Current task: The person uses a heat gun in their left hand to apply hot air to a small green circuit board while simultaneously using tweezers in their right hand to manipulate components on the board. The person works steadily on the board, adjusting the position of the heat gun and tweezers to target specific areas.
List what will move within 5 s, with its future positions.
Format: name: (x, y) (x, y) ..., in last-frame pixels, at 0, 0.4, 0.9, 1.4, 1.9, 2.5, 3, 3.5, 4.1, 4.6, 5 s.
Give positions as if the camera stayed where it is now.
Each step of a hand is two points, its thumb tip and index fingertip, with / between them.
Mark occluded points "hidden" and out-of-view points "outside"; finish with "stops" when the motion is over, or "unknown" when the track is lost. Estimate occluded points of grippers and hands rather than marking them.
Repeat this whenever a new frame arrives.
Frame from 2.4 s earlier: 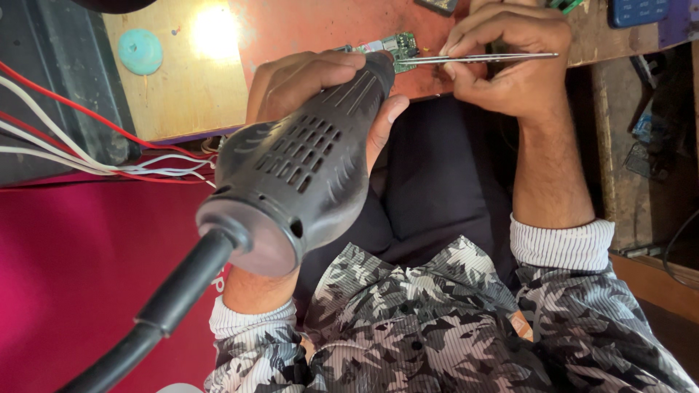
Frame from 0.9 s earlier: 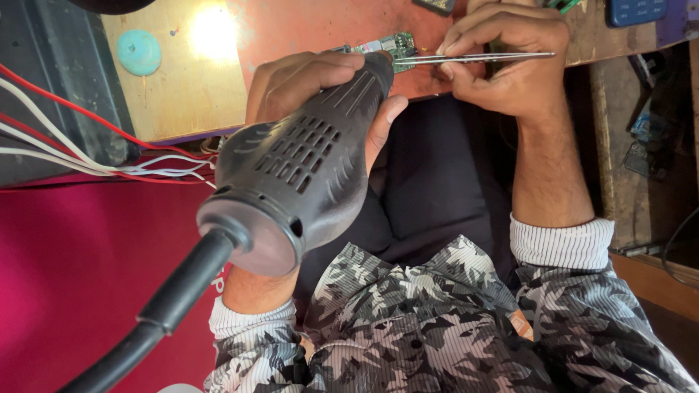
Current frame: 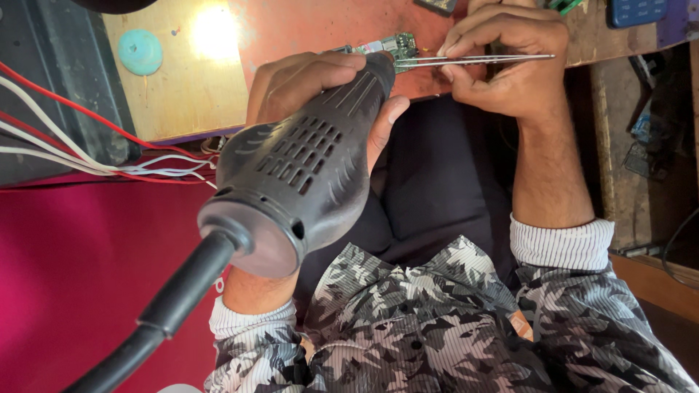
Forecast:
black hot air gun: (301, 160) (301, 161) (301, 161) (300, 161) (300, 161) (299, 162) (299, 161) (298, 159) (285, 157) (279, 170) (283, 169)

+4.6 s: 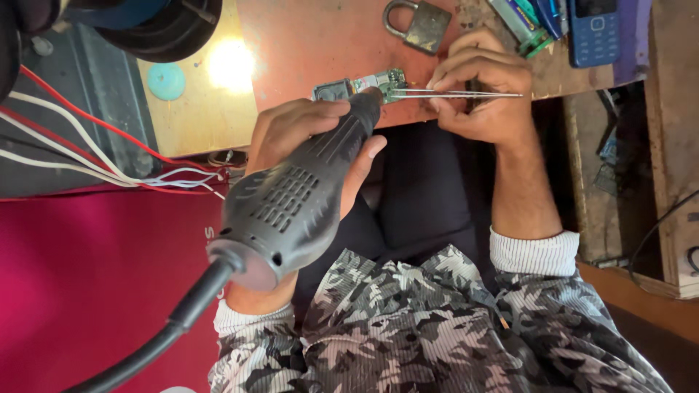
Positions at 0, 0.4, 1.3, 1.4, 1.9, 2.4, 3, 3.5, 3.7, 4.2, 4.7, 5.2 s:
black hot air gun: (287, 194) (291, 194) (282, 196) (283, 198) (285, 209) (278, 212) (281, 208) stops

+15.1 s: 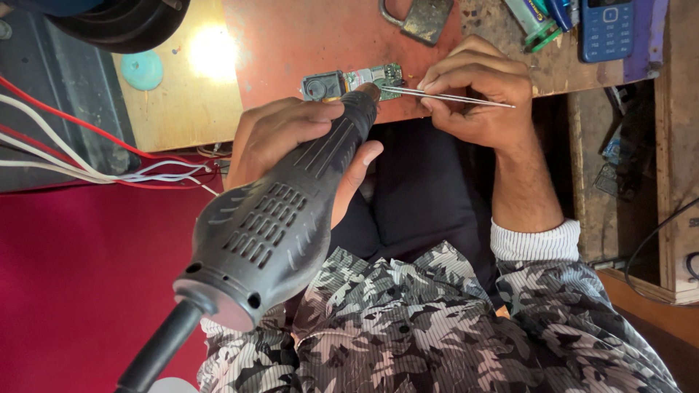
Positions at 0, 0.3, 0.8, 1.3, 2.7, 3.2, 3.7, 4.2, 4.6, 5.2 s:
black hot air gun: (270, 215) (270, 216) (268, 215) (271, 215) (285, 196) (283, 198) (281, 198) stops
left hand: (377, 146)/(321, 120) (377, 147)/(321, 119) (376, 145)/(322, 121) (377, 145)/(322, 119) (382, 144)/(329, 107) stops

